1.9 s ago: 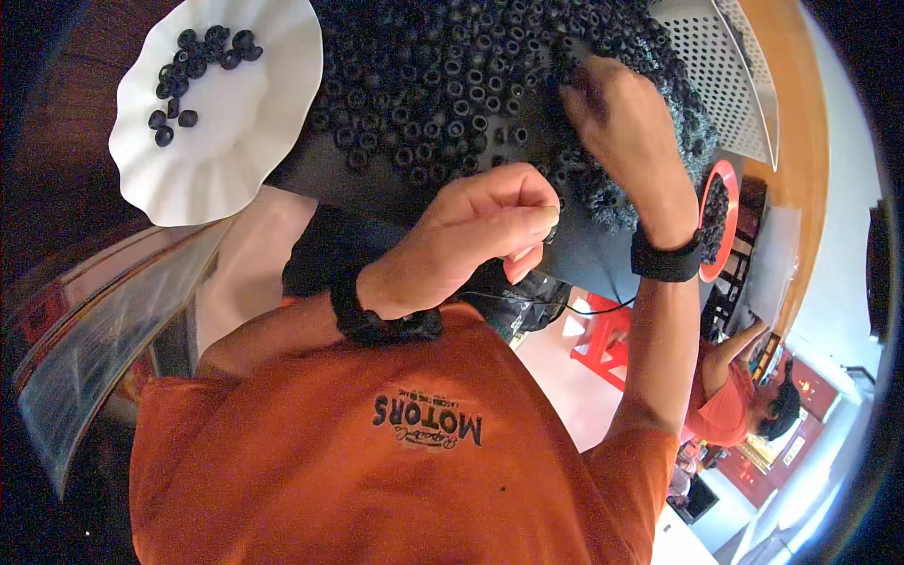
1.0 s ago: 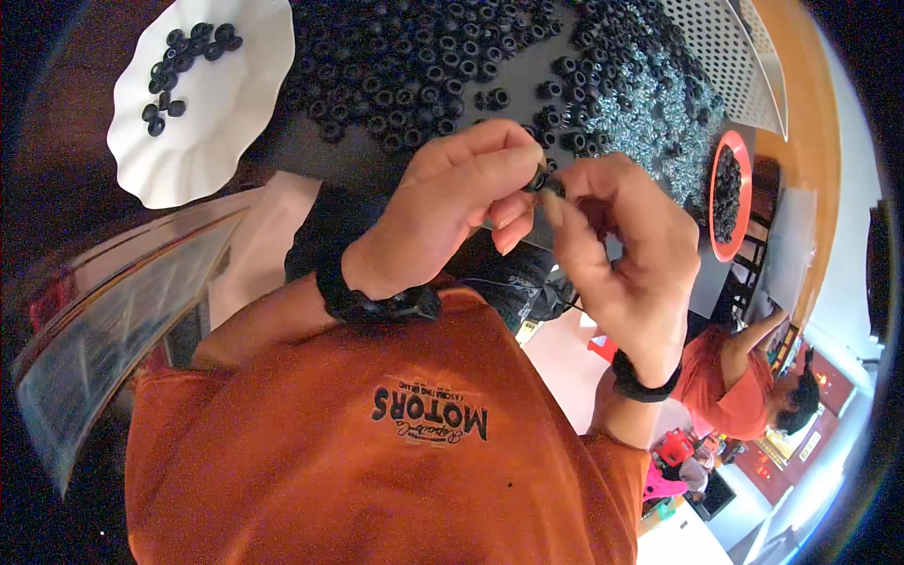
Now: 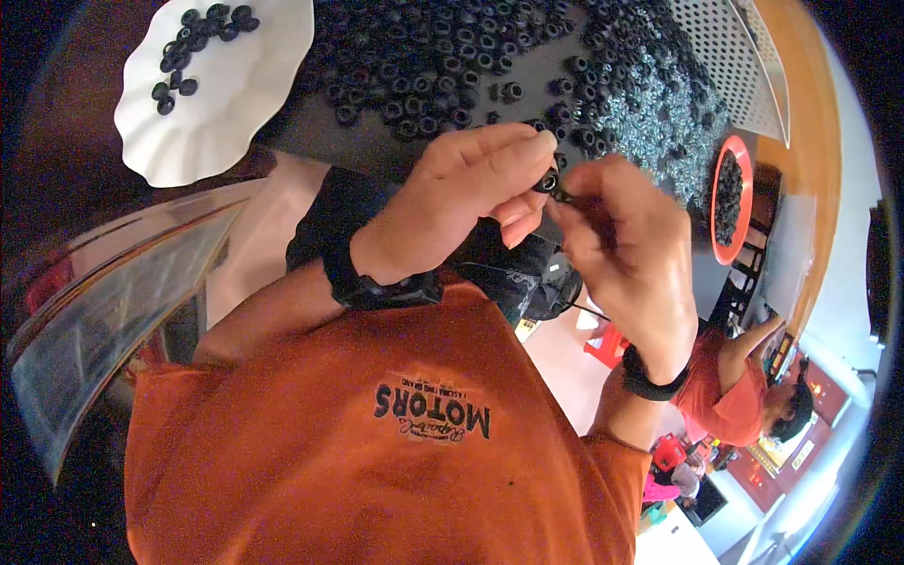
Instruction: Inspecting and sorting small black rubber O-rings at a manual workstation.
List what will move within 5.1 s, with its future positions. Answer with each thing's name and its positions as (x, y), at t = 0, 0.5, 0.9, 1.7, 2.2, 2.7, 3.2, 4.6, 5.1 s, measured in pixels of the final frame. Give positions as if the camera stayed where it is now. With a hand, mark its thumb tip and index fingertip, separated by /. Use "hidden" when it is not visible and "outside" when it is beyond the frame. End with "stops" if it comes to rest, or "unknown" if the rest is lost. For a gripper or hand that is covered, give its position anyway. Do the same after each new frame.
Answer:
black ring-shaped housing: (545, 181) (545, 187) (546, 186) (550, 224) (549, 226) (552, 205) (555, 208) (551, 216) (548, 213)
small black plastic insert: (562, 196) (563, 212) (557, 207) (560, 239) (558, 240) (559, 221) (579, 233) (557, 230) (559, 229)
left hand: (536, 132)/(539, 190) (533, 135)/(547, 196) (534, 146)/(557, 187) (542, 195)/(540, 237) (546, 200)/(546, 237) (548, 179)/(551, 214) (548, 176)/(553, 223) (549, 191)/(545, 230) (543, 182)/(545, 219)
right hand: (565, 205)/(580, 195) (552, 234)/(577, 213) (542, 228)/(582, 213) (538, 265)/(588, 233) (540, 259)/(582, 244) (551, 239)/(578, 220) (565, 246)/(596, 229) (541, 254)/(575, 232) (555, 239)/(578, 229)

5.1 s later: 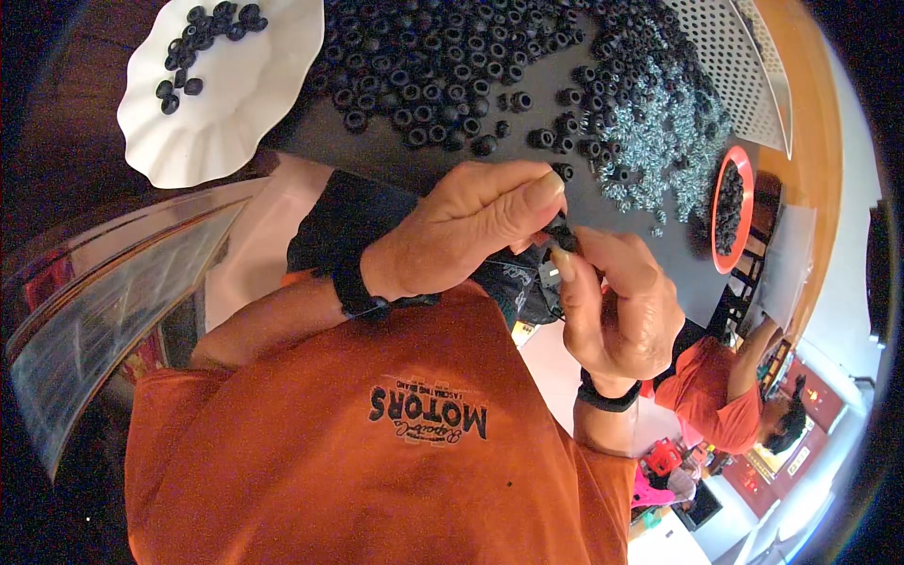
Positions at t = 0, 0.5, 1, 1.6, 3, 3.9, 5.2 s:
black ring-shaped housing: (555, 223) (554, 234) (549, 253) (549, 251) hidden hidden hidden
left hand: (552, 194)/(551, 229) (548, 207)/(542, 238) (558, 233)/(539, 259) (563, 228)/(538, 253) (548, 169)/(554, 223) (588, 220)/(554, 260) (581, 235)/(542, 256)
right hand: (560, 249)/(584, 241) (545, 267)/(578, 246) (549, 269)/(566, 199) (555, 257)/(553, 183) (558, 201)/(568, 141) (736, 254)/(735, 241) (660, 160)/(661, 124)

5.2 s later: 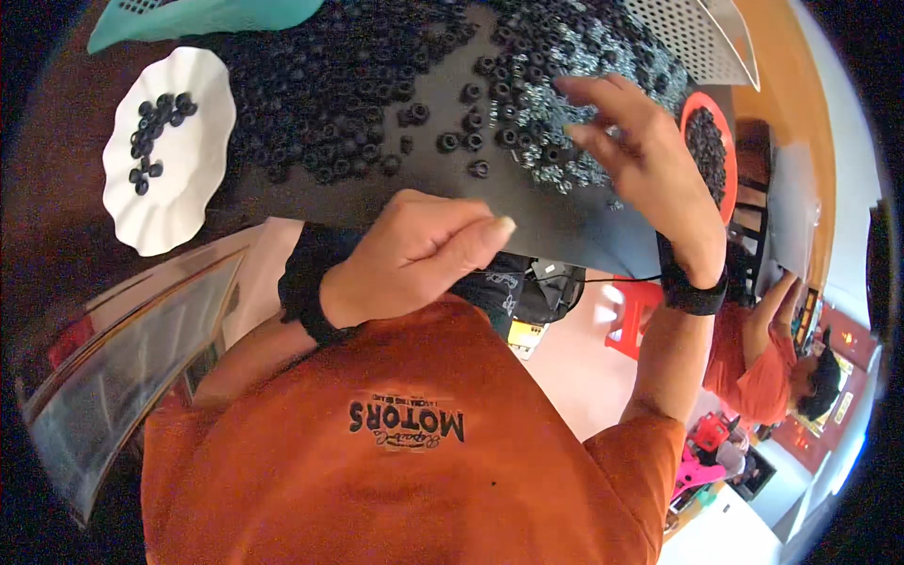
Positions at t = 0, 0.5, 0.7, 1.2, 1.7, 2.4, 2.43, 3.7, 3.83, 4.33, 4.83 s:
black ring-shaped housing: hidden hidden hidden hidden (496, 172) (495, 210) (496, 211) (521, 229) (520, 228) (512, 222) (516, 220)
left hand: (495, 230)/(468, 259) (499, 240)/(463, 260) (501, 245)/(465, 258) (499, 242)/(466, 259) (461, 150)/(487, 152) (466, 176)/(507, 201) (468, 178)/(507, 204) (513, 222)/(518, 220) (511, 220)/(518, 220) (505, 210)/(512, 214) (505, 203)/(516, 205)
right hand: (585, 128)/(576, 89) (491, 44)/(467, 19) (483, 43)/(458, 20) (471, 53)/(462, 30) (491, 183)/(496, 151) (499, 231)/(505, 202) (499, 232)/(505, 203) (648, 190)/(649, 179) (651, 195)/(651, 181) (636, 176)/(636, 168) (656, 185)/(659, 174)

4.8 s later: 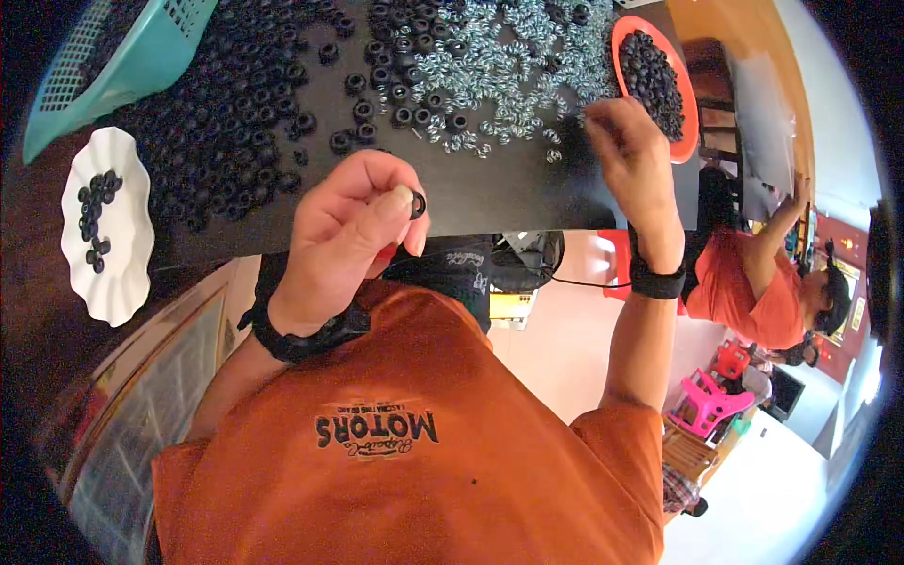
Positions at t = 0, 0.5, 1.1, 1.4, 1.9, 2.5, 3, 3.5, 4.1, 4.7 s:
black ring-shaped housing: (415, 205) (416, 204) (415, 201) (416, 201) (417, 200) (417, 196) (423, 192) (418, 205) (372, 214) (344, 194)
small metal spring: hidden hidden hidden hidden hidden hidden hidden (429, 207) (376, 210) hidden
left hand: (396, 191)/(415, 188) (397, 193)/(415, 190) (397, 191)/(415, 192) (395, 191)/(413, 189) (397, 189)/(414, 190) (397, 193)/(416, 183) (405, 181)/(423, 182) (396, 193)/(415, 190) (343, 198)/(378, 195) (324, 187)/(353, 186)
right hand: (597, 124)/(597, 111) (585, 125)/(580, 110) (576, 117)/(569, 102) (583, 111)/(578, 94) (565, 93)/(553, 63) (563, 125)/(562, 109) (561, 133)/(567, 128) (451, 213)/(461, 213) (379, 219)/(397, 207) (378, 107)/(381, 102)

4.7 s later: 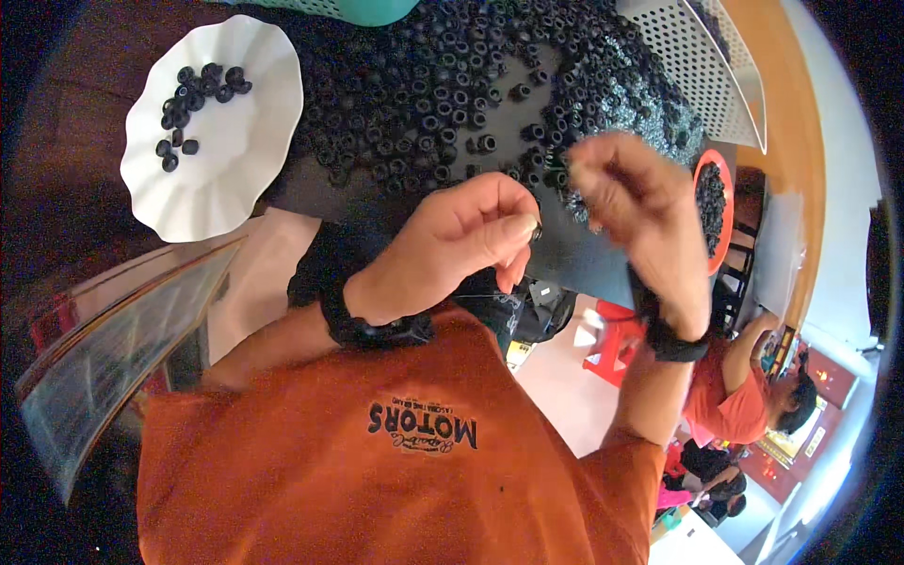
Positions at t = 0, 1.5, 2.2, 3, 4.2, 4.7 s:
black ring-shaped housing: (535, 230) (541, 236) (547, 237) (544, 230) (549, 237) (550, 257)
small black plastic insert: hidden (555, 245) (567, 253) (562, 245) (557, 248) (555, 265)
left hand: (527, 218)/(538, 225) (531, 216)/(546, 212) (538, 205)/(552, 233) (537, 192)/(539, 235) (545, 210)/(549, 234) (545, 232)/(544, 248)
right hand: (582, 176)/(581, 172) (553, 255)/(564, 245) (564, 263)/(583, 249) (560, 254)/(576, 230) (551, 263)/(572, 242) (546, 280)/(577, 256)

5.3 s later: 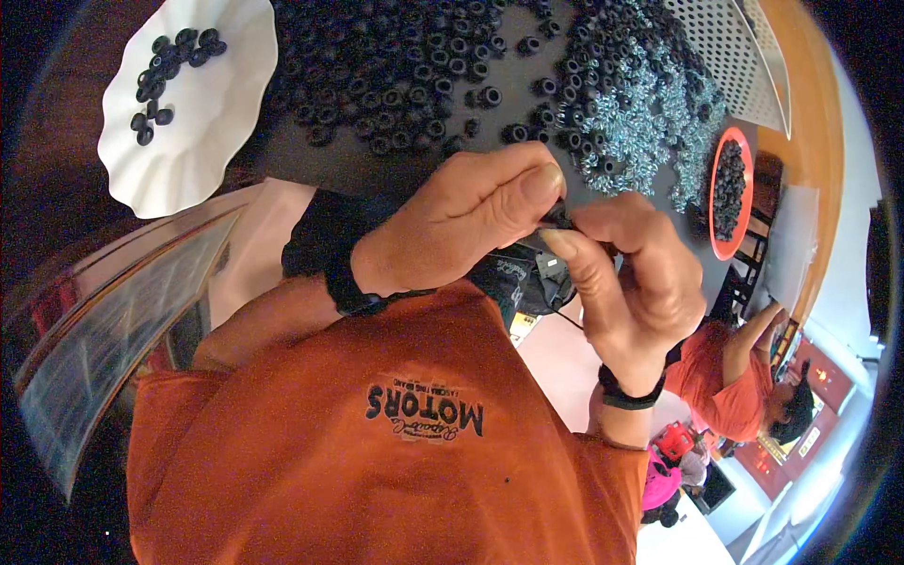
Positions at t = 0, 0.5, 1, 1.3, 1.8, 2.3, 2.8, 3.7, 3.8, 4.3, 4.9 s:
black ring-shaped housing: (555, 212) (556, 226) (551, 247) (548, 244) (550, 233) (552, 222) (544, 213) hidden hidden hidden hidden
left hand: (554, 182)/(559, 210) (550, 198)/(549, 221) (558, 225)/(549, 237) (552, 217)/(540, 236) (550, 217)/(530, 239) (549, 185)/(544, 219) (536, 165)/(542, 205) (547, 180)/(529, 216) (547, 181)/(529, 216) (539, 191)/(520, 216) (556, 258)/(529, 258)
right hand: (544, 238)/(578, 222) (547, 257)/(573, 244) (543, 272)/(570, 181) (540, 263)/(559, 196) (529, 248)/(537, 180) (552, 251)/(571, 200) (544, 239)/(558, 209) (732, 223)/(732, 210) (732, 224)/(732, 212) (725, 216)/(722, 208) (589, 42)/(580, 17)

